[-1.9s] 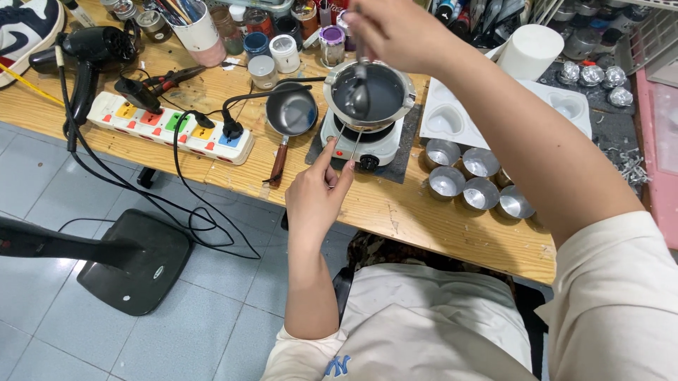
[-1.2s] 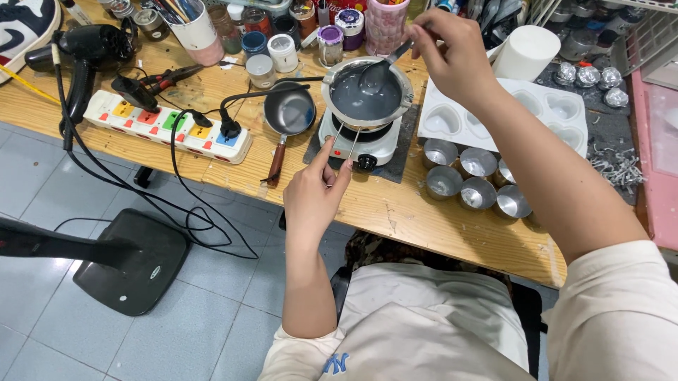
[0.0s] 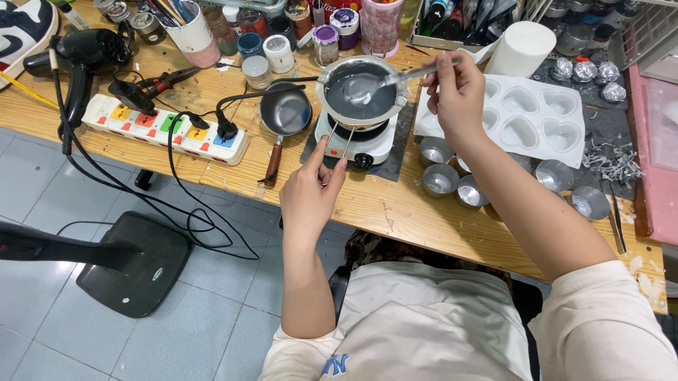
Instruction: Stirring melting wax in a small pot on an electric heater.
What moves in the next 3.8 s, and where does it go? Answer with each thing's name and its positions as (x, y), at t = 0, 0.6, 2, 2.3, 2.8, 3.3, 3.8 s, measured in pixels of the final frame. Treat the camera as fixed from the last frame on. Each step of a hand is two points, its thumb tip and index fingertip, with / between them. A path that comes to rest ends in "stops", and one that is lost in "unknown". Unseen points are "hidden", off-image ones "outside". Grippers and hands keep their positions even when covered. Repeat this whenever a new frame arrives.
metal spoon: (392, 79) (386, 97) (397, 83) (388, 100) (394, 78) (384, 82) (382, 91)
right hand: (442, 56)/(430, 67) (416, 65)/(408, 79) (412, 66)/(412, 68) (415, 70)/(406, 84) (409, 63)/(409, 66) (423, 51)/(412, 66) (413, 58)/(404, 73)

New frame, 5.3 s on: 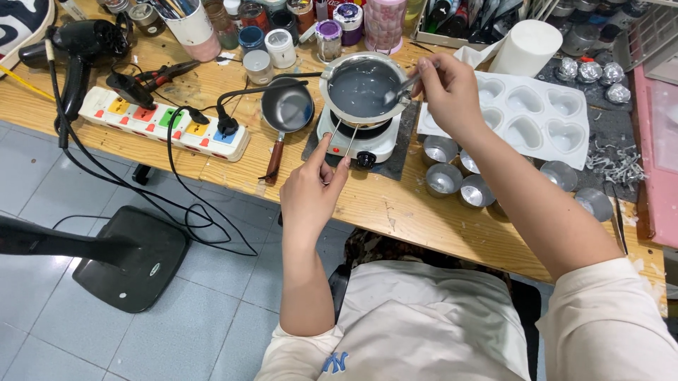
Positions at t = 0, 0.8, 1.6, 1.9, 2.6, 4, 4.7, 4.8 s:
right hand: (419, 60)/(413, 72) (414, 52)/(406, 65) (416, 66)/(414, 73) (428, 61)/(417, 73) (419, 71)/(407, 82) (429, 76)/(415, 89) (411, 90)/(413, 93) (416, 83)/(412, 91)

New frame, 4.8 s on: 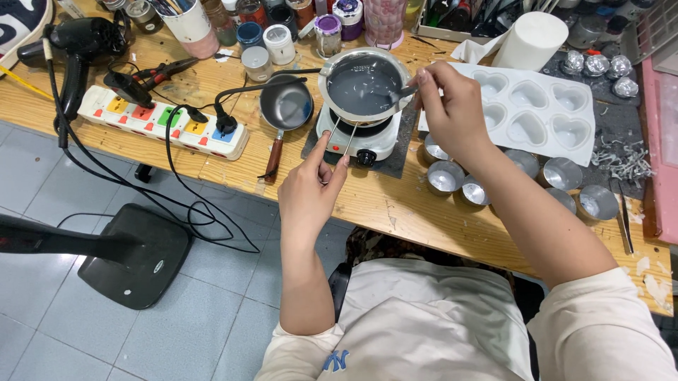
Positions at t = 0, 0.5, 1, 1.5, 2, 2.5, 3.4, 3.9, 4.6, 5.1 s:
metal spoon: (398, 95) (386, 88) (404, 66) (390, 88) (397, 77) (404, 92) (404, 69) (395, 99) (394, 81) (392, 79)
right hand: (416, 79)/(413, 87) (436, 61)/(420, 76) (417, 67)/(420, 67) (427, 62)/(413, 76) (450, 48)/(432, 62) (418, 82)/(420, 87) (457, 43)/(440, 58) (421, 74)/(414, 86) (443, 55)/(427, 70) (406, 63)/(402, 70)

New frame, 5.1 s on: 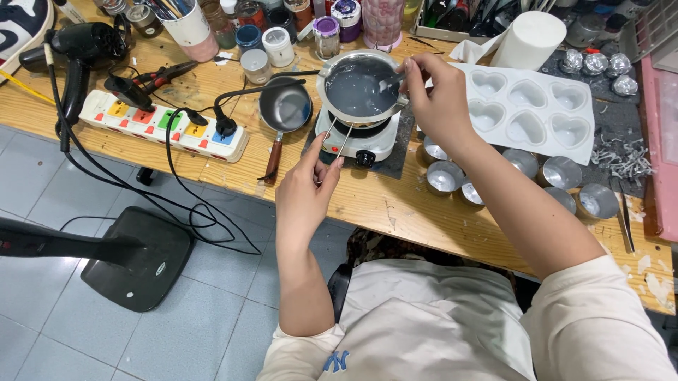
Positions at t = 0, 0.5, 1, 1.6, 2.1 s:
metal spoon: (392, 80) (382, 79) (393, 83) (385, 107) (384, 105)
right hand: (406, 64)/(402, 72) (430, 46)/(415, 60) (425, 91)/(413, 88) (411, 131)/(392, 120) (434, 143)/(436, 113)

